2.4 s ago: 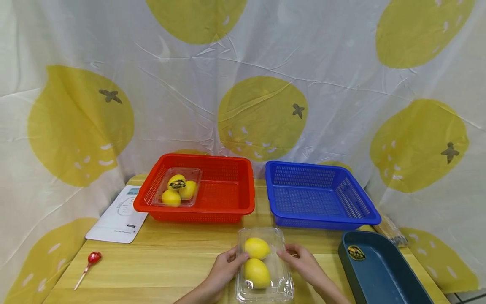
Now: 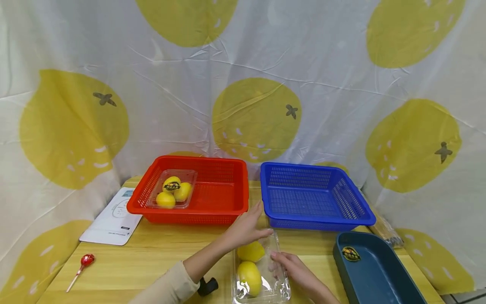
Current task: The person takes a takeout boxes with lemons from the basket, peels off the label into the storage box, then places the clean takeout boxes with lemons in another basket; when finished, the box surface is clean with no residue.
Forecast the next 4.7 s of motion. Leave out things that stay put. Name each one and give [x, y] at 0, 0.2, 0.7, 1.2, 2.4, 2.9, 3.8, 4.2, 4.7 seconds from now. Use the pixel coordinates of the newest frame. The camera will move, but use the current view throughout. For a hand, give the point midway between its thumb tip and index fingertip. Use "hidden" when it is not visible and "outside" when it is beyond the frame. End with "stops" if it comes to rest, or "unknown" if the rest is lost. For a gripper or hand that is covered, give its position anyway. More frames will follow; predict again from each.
clear plastic box with two lemons: [260, 265] [260, 265] [260, 265] [260, 266] [278, 268] [300, 262] [332, 196] [335, 185] [329, 188]
left hand: [263, 216] [267, 207] [272, 200] stops
right hand: [266, 259] [266, 258] [266, 258] [266, 259] [288, 261] [307, 254] [342, 184] [346, 173] [340, 182]

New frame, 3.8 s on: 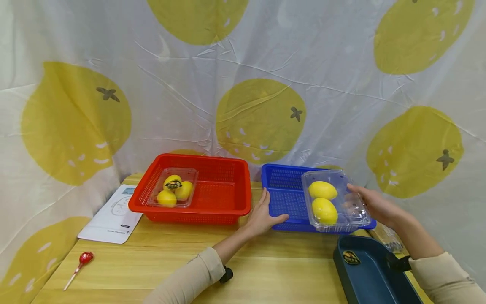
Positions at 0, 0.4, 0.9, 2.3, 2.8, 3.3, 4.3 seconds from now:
clear plastic box with two lemons: [335, 200] [338, 189] [332, 192] [329, 203] [332, 202] stops
right hand: [345, 188] [348, 177] [343, 186] [334, 195] [339, 196] stops

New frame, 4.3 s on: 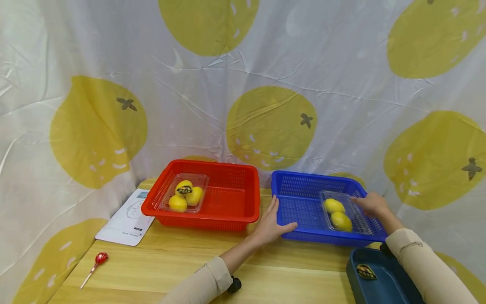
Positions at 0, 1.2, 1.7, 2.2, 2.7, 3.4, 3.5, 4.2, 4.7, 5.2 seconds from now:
left hand: [282, 210] [247, 214] [169, 199] [146, 198] [151, 200] stops
right hand: [354, 206] [301, 197] [256, 198] [235, 200] [221, 193] [204, 178] [202, 177] [199, 193] [191, 194] [192, 187]

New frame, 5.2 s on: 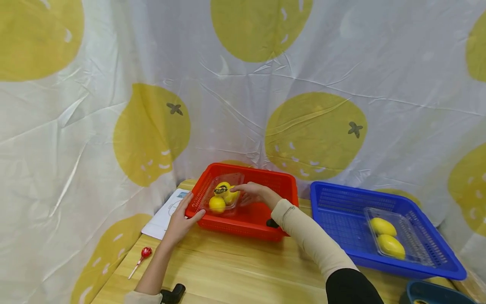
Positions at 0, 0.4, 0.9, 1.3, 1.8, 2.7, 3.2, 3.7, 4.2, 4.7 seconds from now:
clear plastic box with three lemons: [223, 194] [224, 193] [225, 189] [226, 188] [235, 191] [258, 205] [274, 221] [293, 251] [306, 291] [309, 298]
black and yellow sticker label: [221, 190] [221, 187] [222, 183] [225, 181] [234, 185] [257, 196] [275, 214] [295, 247] [307, 285] [307, 295]
right hand: [229, 191] [228, 190] [230, 184] [235, 183] [243, 187] [270, 203] [290, 226] [313, 259] [321, 297] outside

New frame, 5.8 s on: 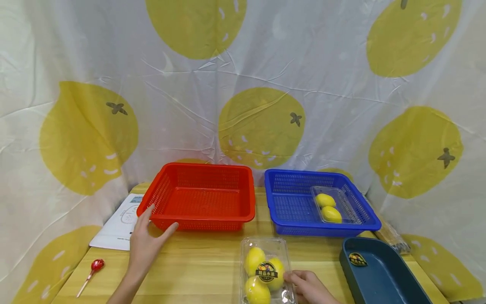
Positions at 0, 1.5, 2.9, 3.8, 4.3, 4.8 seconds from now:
left hand: [160, 214] [242, 263] stops
right hand: [279, 277] [279, 276] [262, 265] stops

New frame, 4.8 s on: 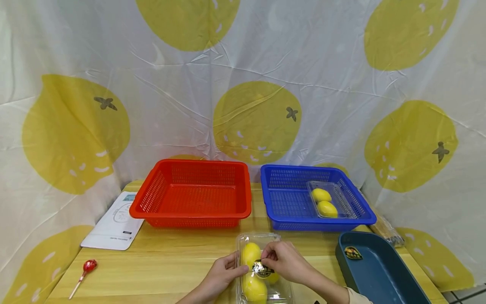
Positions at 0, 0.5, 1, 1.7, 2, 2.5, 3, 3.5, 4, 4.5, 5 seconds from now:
black and yellow sticker label: [263, 269] [263, 268] [263, 268] [263, 268] [264, 268] [265, 268] [265, 268] [266, 268] [268, 259] [265, 264] [271, 264]
right hand: [257, 263] [257, 263] [258, 263] [260, 263] [260, 263] [261, 263] [263, 264] [263, 263] [265, 258] [261, 263] [268, 264]

